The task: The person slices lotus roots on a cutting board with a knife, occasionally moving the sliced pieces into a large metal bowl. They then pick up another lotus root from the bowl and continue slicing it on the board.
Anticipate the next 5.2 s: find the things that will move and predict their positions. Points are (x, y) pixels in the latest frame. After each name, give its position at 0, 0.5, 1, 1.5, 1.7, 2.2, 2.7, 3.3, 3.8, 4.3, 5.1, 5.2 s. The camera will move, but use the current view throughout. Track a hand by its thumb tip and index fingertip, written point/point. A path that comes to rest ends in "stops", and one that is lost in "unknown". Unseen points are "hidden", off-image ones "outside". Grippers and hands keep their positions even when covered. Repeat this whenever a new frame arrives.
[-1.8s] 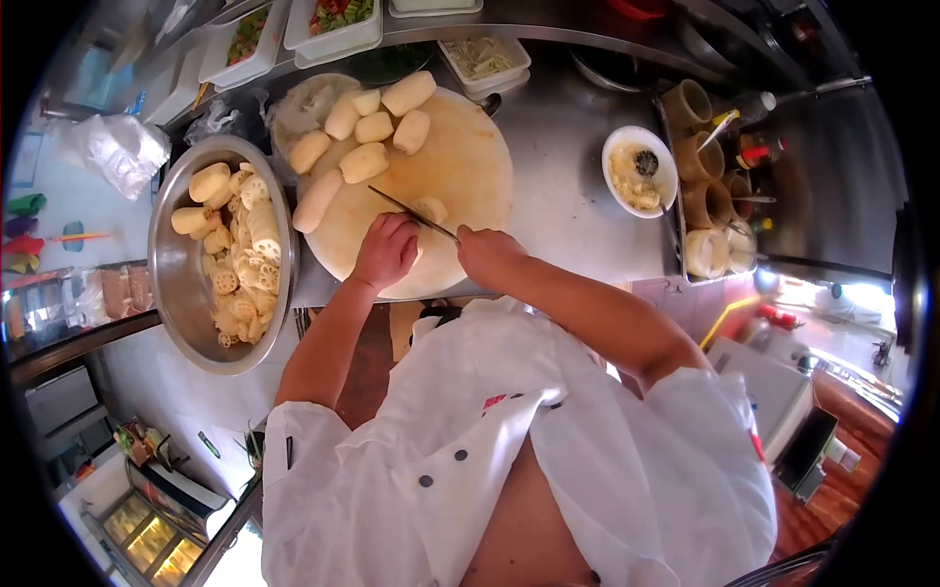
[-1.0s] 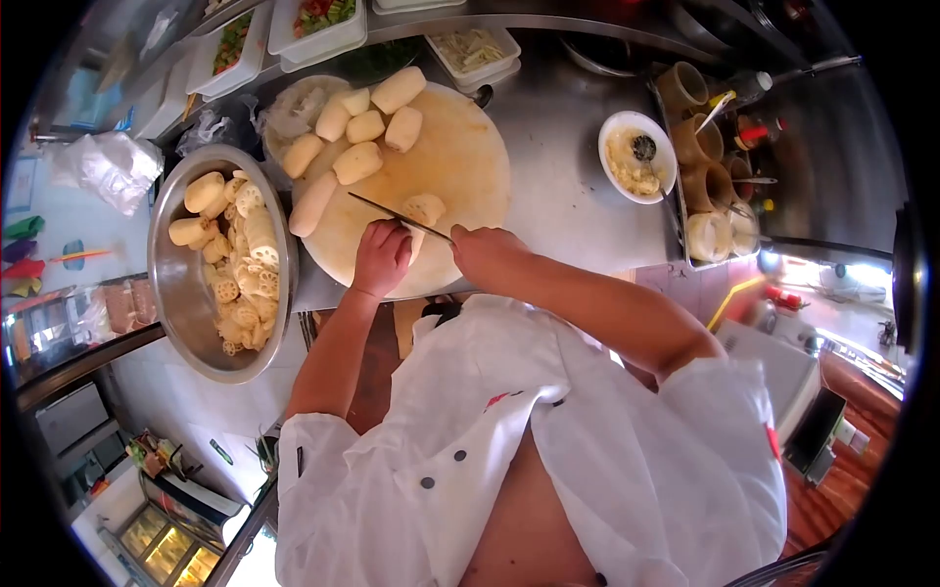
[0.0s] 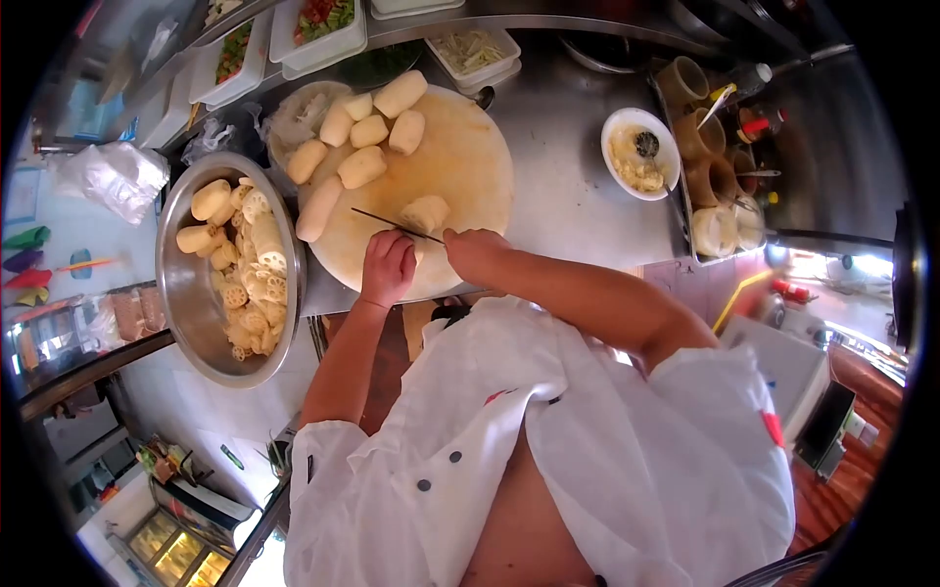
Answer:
black cleaver with wooden handle: (402, 227) (397, 231) (393, 232) (395, 236) (402, 244) (387, 235) (388, 235) (473, 205) (466, 230) (442, 234) (422, 233) (426, 236)
stack of lotus root slices: (426, 213) (426, 213) (426, 213) (426, 213) (426, 213) (426, 213) (426, 213) (443, 165) stops
left hand: (410, 248)/(411, 241) (408, 253)/(411, 245) (407, 253)/(410, 245) (401, 259)/(402, 248) (401, 259)/(403, 249) (398, 255)/(399, 245) (397, 256)/(399, 246) (421, 279)/(401, 245) (424, 257)/(414, 241) (422, 255)/(425, 241) (414, 254)/(416, 240) (414, 254)/(415, 242)
right hand: (460, 260)/(461, 248) (466, 268)/(461, 253) (456, 259)/(450, 247) (462, 267)/(459, 254) (478, 286)/(472, 267) (454, 261)/(446, 249) (447, 258)/(440, 247) (510, 235)/(520, 235) (508, 259)/(515, 258) (492, 269)/(501, 264) (471, 262)/(484, 261) (476, 266)/(491, 264)

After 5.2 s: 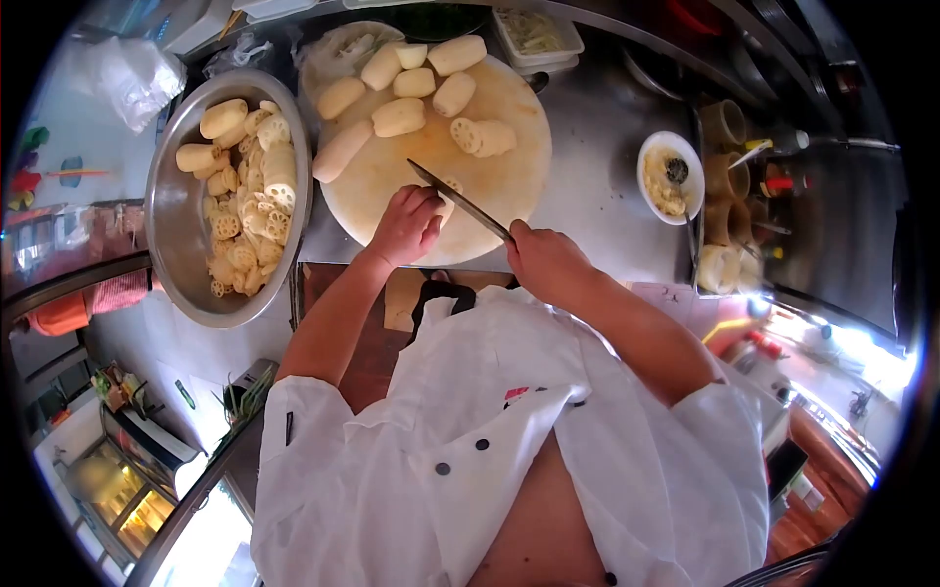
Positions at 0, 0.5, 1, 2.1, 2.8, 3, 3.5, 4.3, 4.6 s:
black cleaver with wooden handle: (463, 203) (447, 194) (440, 195) (426, 190) (421, 192) (421, 189) (439, 209) (436, 210) (411, 196)
peeled lotus root: (438, 210) (434, 208) (425, 209) (423, 209) (415, 213) stops
left hand: (438, 219)/(443, 206) (437, 221)/(442, 208) (429, 218)/(432, 207) (428, 217)/(429, 207) stops
right hand: (509, 245)/(522, 247) (491, 234)/(505, 234) (484, 230)/(498, 233) (468, 227)/(484, 227) (458, 225)/(472, 224) (459, 221)/(472, 222) (485, 248)/(500, 251) (491, 256)/(500, 251) (460, 239)/(468, 232)

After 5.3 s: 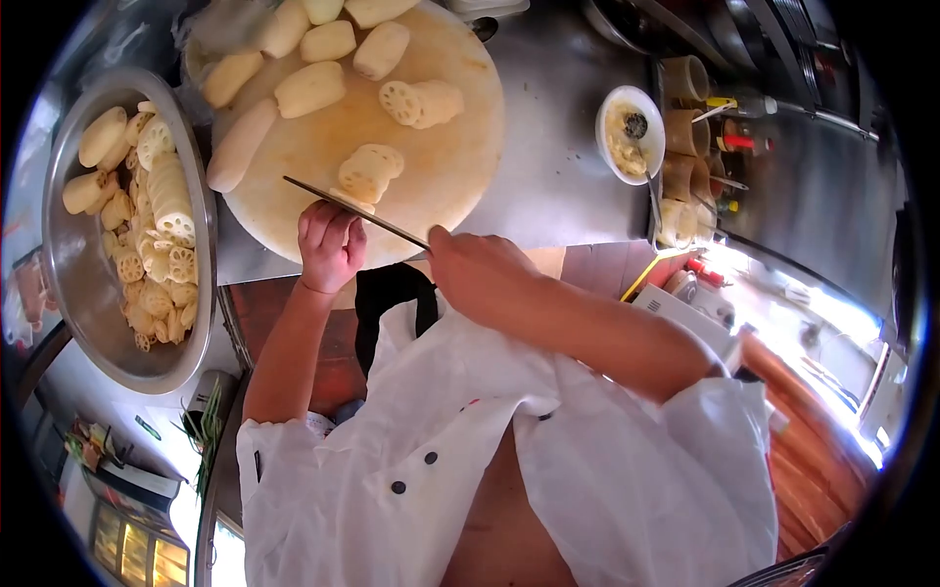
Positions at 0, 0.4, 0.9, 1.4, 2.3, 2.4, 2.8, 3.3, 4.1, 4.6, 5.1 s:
black cleaver with wooden handle: (363, 214) (334, 201) (339, 203) (368, 226) (362, 224) (367, 226) (351, 215) (322, 192) (490, 124) (493, 109) (448, 132)
stack of lotus root slices: (421, 103) (421, 103) (421, 103) (421, 103) (421, 103) (421, 103) (421, 103) (421, 103) (421, 103) (441, 103) (425, 104)
stack of lotus root slices: (370, 172) (370, 172) (370, 172) (370, 172) (370, 172) (370, 172) (370, 172) (370, 172) (373, 175) (410, 160) (432, 157)
left hand: (358, 221)/(355, 211) (356, 223)/(353, 212) (356, 222)/(353, 212) (355, 222)/(351, 214) (353, 222)/(351, 214) (354, 221)/(351, 213) (354, 221)/(351, 213) (357, 227)/(355, 218) (383, 193)/(332, 155) (426, 153)/(417, 93) (457, 153)/(421, 92)
right hand: (449, 273)/(451, 259) (404, 240)/(421, 239) (410, 251)/(420, 242) (442, 275)/(459, 273) (439, 275)/(453, 270) (444, 279)/(455, 271) (424, 269)/(437, 261) (382, 236)/(395, 232) (516, 178)/(520, 191) (503, 156)/(505, 170) (473, 177)/(469, 196)

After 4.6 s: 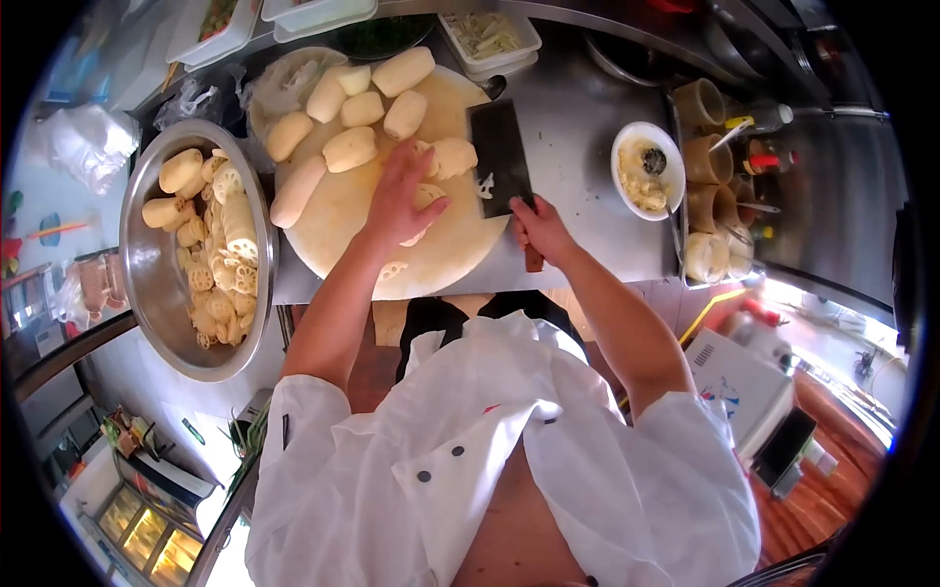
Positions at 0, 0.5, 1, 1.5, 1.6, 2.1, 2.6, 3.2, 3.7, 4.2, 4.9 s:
black cleaver with wooden handle: (501, 160) (456, 183) (219, 284) (292, 193) (360, 156) (515, 173) (303, 221) (209, 276) (212, 269) (283, 228) (382, 233)
stack of lotus root slices: (449, 158) (431, 161) (178, 287) hidden hidden hidden hidden hidden hidden hidden hidden
stack of lotus root slices: (423, 207) (440, 203) (238, 309) hidden hidden hidden hidden hidden hidden hidden hidden
left hand: (443, 201)/(430, 151) (463, 200)/(429, 151) (224, 280)/(186, 277) (212, 332)/(205, 323) (285, 313)/(279, 303) (392, 271)/(382, 267) (201, 346)/(188, 335) (173, 324)/(158, 310) (194, 292)/(179, 270) (190, 237)/(183, 230) (162, 299)/(137, 285)
right hand: (512, 201)/(516, 213) (477, 219)/(477, 236) (253, 305)/(276, 315) (335, 229)/(349, 246) (398, 205)/(411, 223) (545, 220)/(554, 237) (352, 252)/(373, 257) (237, 286)/(250, 302) (242, 291)/(253, 306) (316, 271)/(325, 290) (418, 267)/(424, 283)

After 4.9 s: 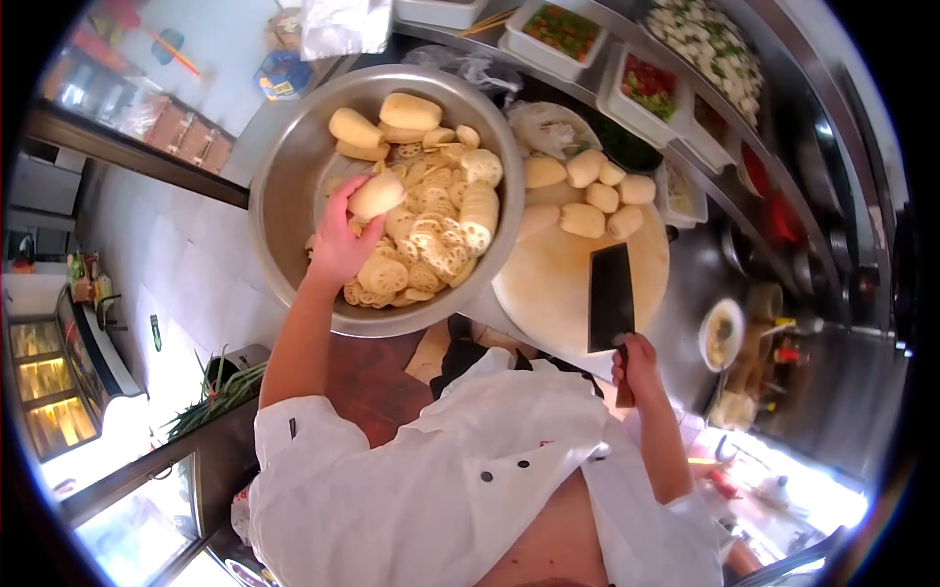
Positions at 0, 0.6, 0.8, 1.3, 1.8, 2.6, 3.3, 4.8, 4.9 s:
black cleaver with wooden handle: (611, 299) (665, 328) (658, 326) (656, 325) (638, 310) (625, 300) (652, 319) (609, 294) (605, 291)
short peeled lotus root: (376, 197) (573, 297) (580, 298) (587, 297) (588, 304) (590, 300) (583, 300) stops
left hand: (383, 216)/(366, 179) (586, 304)/(566, 297) (584, 309)/(574, 285) (591, 313)/(592, 293) (597, 308)/(606, 302) (595, 308)/(604, 302) (598, 215)/(593, 213) (601, 311)/(608, 306) (597, 311)/(605, 305)
right hand: (627, 335)/(623, 347) (673, 358)/(670, 370) (666, 357)/(662, 364) (662, 361)/(660, 367) (650, 350)/(651, 353) (636, 341)/(636, 343) (656, 355)/(656, 358) (626, 341)/(628, 338) (623, 339)/(625, 336)

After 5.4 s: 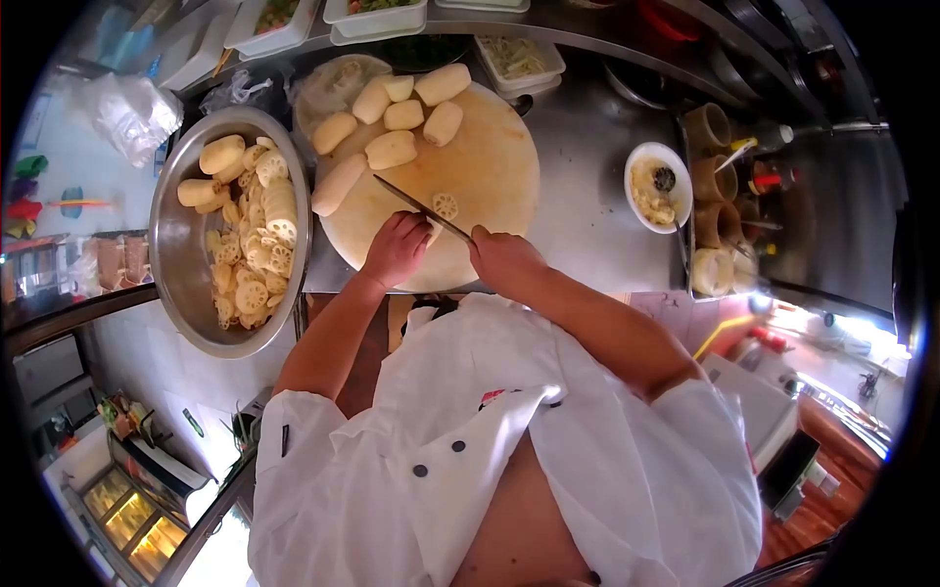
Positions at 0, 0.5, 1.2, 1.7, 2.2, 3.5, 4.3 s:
black cleaver with wooden handle: (426, 211) (422, 214) (415, 212) (414, 216) (412, 218) (409, 227) (458, 213)
short peeled lotus root: (426, 230) (422, 232) (421, 235) (416, 236) (414, 238) (410, 244) (420, 241)
right hand: (474, 248)/(484, 245) (463, 247)/(476, 247) (464, 246)/(467, 239) (458, 249)/(470, 248) (454, 251)/(467, 250) (453, 261)/(464, 259) (496, 250)/(507, 253)

